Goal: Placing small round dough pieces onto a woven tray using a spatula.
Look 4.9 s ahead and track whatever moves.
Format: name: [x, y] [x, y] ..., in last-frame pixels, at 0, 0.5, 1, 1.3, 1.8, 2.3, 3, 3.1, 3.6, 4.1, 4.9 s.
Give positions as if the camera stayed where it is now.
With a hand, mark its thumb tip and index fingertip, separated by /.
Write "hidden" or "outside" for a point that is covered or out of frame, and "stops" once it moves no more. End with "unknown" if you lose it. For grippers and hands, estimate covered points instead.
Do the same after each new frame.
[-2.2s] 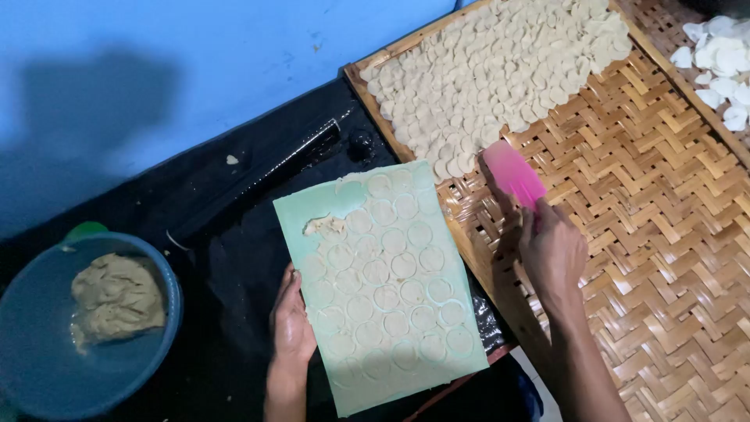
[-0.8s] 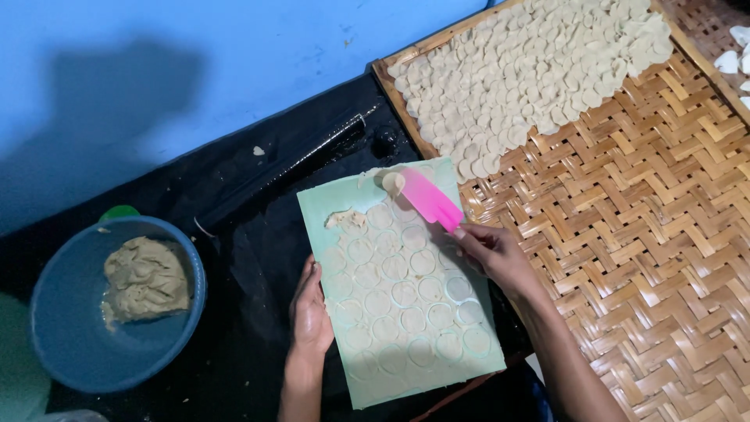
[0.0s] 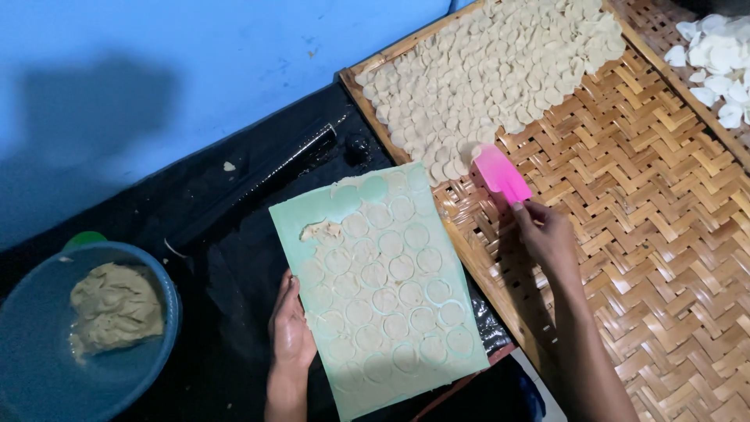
pink spatula: [503, 176] [506, 171] [447, 213] [441, 216] [434, 215] [514, 167] [500, 172] [460, 194] [420, 219] [413, 223] [519, 146]
round dough piece: [401, 207] [401, 207] [401, 207] [401, 207] [400, 204] [490, 144] hidden hidden hidden hidden hidden
round dough piece: [377, 215] [377, 215] [377, 215] [377, 215] [377, 215] [377, 215] [377, 215] [377, 215] [377, 215] [381, 215] [499, 122]
right hand: [517, 207]/[519, 206] [519, 208]/[528, 201] [472, 244]/[475, 230] [466, 245]/[471, 234] [464, 249]/[455, 254] [527, 202]/[537, 198] [515, 210]/[524, 203] [489, 231]/[491, 222] [450, 248]/[452, 237] [443, 253]/[438, 246] [530, 176]/[535, 176]

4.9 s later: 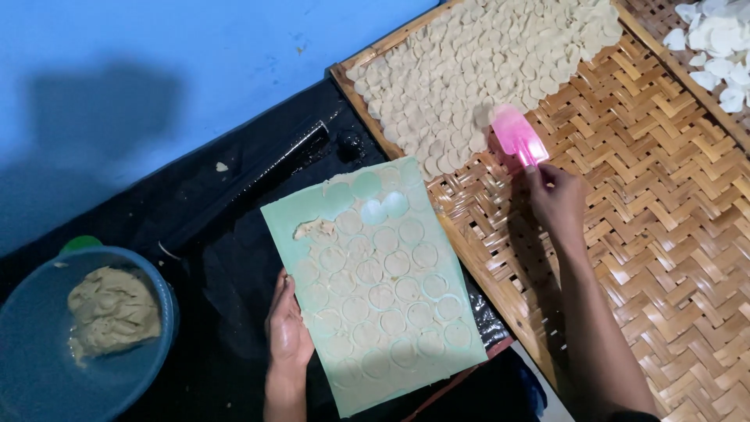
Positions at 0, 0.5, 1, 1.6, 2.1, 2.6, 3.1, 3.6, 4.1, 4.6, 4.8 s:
green plastic mold sheet: [375, 286] [373, 286] [376, 284] [377, 284] [376, 285] [373, 286] [380, 286] [407, 283] [416, 282] stops
pink spatula: [519, 137] [524, 144] [401, 219] [394, 220] [389, 227] [425, 200] [528, 161] [529, 158] [542, 181] [512, 213] [506, 208]
round dough piece: [348, 223] [348, 223] [348, 223] [348, 223] [351, 222] [388, 186] [504, 138] [500, 143] hidden hidden hidden
left hand: [289, 280]/[298, 261] [288, 281]/[298, 260] [289, 280]/[299, 260] [289, 279]/[300, 258] [288, 280]/[299, 259] [285, 282]/[297, 261] [295, 277]/[304, 256] [323, 263]/[332, 243] [334, 266]/[343, 246] stops
right hand: [531, 168]/[535, 167] [534, 181]/[543, 176] [434, 249]/[435, 237] [430, 247]/[430, 234] [422, 249]/[425, 242] [451, 236]/[444, 233] [542, 193]/[550, 191] [544, 187]/[550, 183] [564, 225]/[569, 209] [533, 250]/[541, 239] [523, 243]/[529, 236]

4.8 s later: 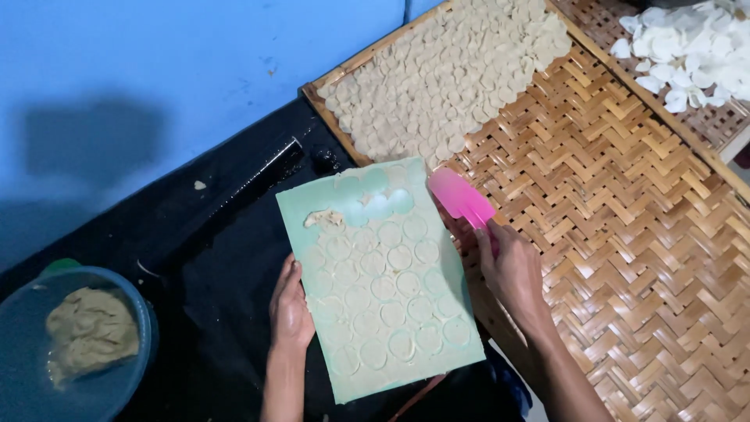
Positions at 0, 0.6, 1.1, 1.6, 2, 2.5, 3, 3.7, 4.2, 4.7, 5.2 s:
pink spatula: [462, 198] [450, 190] [465, 174] [494, 149] [508, 148] [444, 183] [431, 185] [440, 185] [429, 188] [438, 202] [420, 205]
round dough piece: hidden [422, 171] [443, 151] [470, 129] [460, 134] hidden hidden hidden hidden hidden hidden
round dough piece: [397, 176] [397, 176] [397, 176] [397, 176] [397, 176] [397, 176] [399, 175] [409, 173] [397, 186] [396, 202] hidden
right hand: [480, 231]/[486, 223] [471, 220]/[475, 218] [485, 213]/[479, 210] [511, 177]/[515, 176] [519, 178]/[527, 174] [467, 214]/[474, 206] [455, 215]/[461, 208] [470, 220]/[459, 217] [467, 220]/[455, 218] [467, 229]/[472, 220] [455, 231]/[456, 220]

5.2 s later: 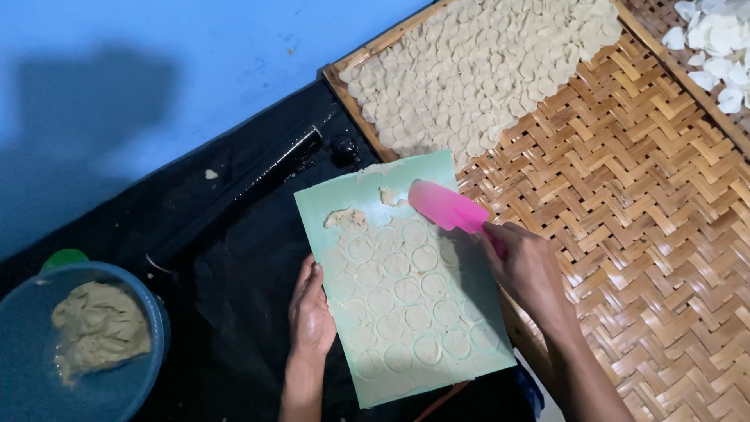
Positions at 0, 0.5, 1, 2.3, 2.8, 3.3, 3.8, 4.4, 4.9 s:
pink spatula: [448, 207] [425, 206] [435, 190] [471, 200] [552, 147] [545, 156] [487, 205] [486, 231] [468, 237]
round dough piece: hidden hidden hidden [433, 190] [528, 123] [507, 137] hidden hidden hidden
right hand: [483, 239]/[485, 226] [461, 236]/[463, 223] [468, 224]/[472, 217] [493, 230]/[492, 240] [562, 181]/[571, 183] [554, 186]/[567, 184] [521, 239]/[525, 226] [513, 261]/[521, 252] [500, 267]/[502, 255]

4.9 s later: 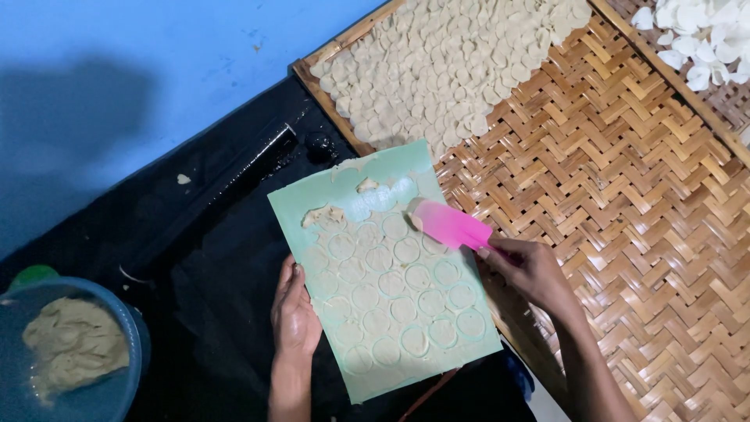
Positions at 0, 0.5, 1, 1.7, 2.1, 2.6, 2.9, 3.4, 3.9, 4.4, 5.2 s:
green plastic mold sheet: [387, 272] [388, 272] [386, 270] [394, 261] [395, 258] [397, 257] [396, 256] [399, 259] [397, 260] [396, 262] [386, 254]
pink spatula: [452, 226] [522, 156] [522, 135] [531, 157] [535, 176] [489, 110] [482, 102] [495, 84] [479, 76] [476, 87] [477, 211]
round dough piece: [417, 218] [489, 134] [489, 120] [490, 150] [490, 150] hidden hidden hidden hidden hidden hidden
left hand: [296, 267]/[306, 246] [300, 266]/[309, 246] [300, 260]/[310, 239] [314, 245]/[324, 228] [317, 239]/[329, 224] [319, 240]/[328, 223] [319, 241]/[327, 225] [320, 242]/[329, 225] [319, 244]/[328, 227] [316, 246]/[327, 228] [306, 239]/[316, 223]
right hand: [485, 254]/[488, 241] [534, 194]/[538, 190] [530, 166]/[536, 166] [537, 197]/[547, 192] [541, 209]/[550, 206] [496, 145]/[508, 148] [488, 139]/[498, 138] [500, 132]/[501, 121] [485, 117]/[497, 110] [491, 130]/[497, 115] [491, 245]/[500, 239]

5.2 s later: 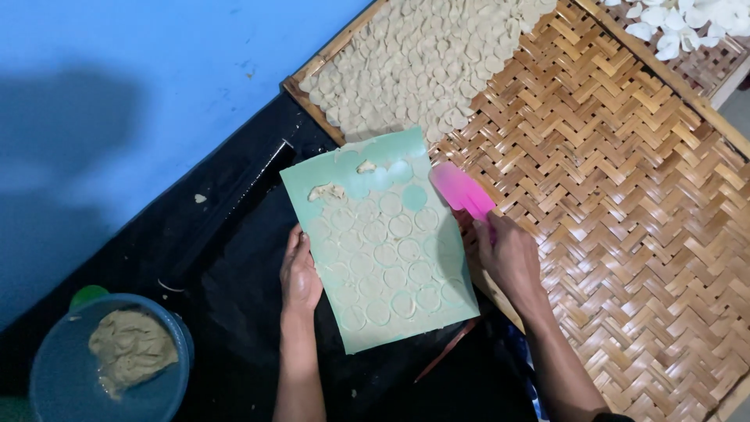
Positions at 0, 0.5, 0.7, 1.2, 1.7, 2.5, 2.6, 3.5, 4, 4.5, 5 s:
pink spatula: [463, 191] [460, 186] [458, 185] [450, 182] [481, 146] [510, 121] [510, 117] [431, 203] [424, 208] [475, 152] [505, 111]
round dough piece: hidden hidden hidden [420, 165] [460, 122] [479, 100] hidden hidden hidden hidden hidden
round dough piece: [390, 204] [390, 204] [390, 204] [390, 204] [390, 204] [390, 204] [390, 204] [390, 204] [390, 201] [445, 133] [483, 89]
right hand: [478, 222]/[488, 216] [474, 213]/[482, 220] [473, 213]/[478, 221] [470, 214]/[477, 210] [493, 182]/[489, 180] [516, 147]/[524, 148] [519, 150]/[526, 152] [458, 230]/[461, 220] [450, 233]/[457, 223] [488, 190]/[489, 186] [512, 140]/[516, 142]

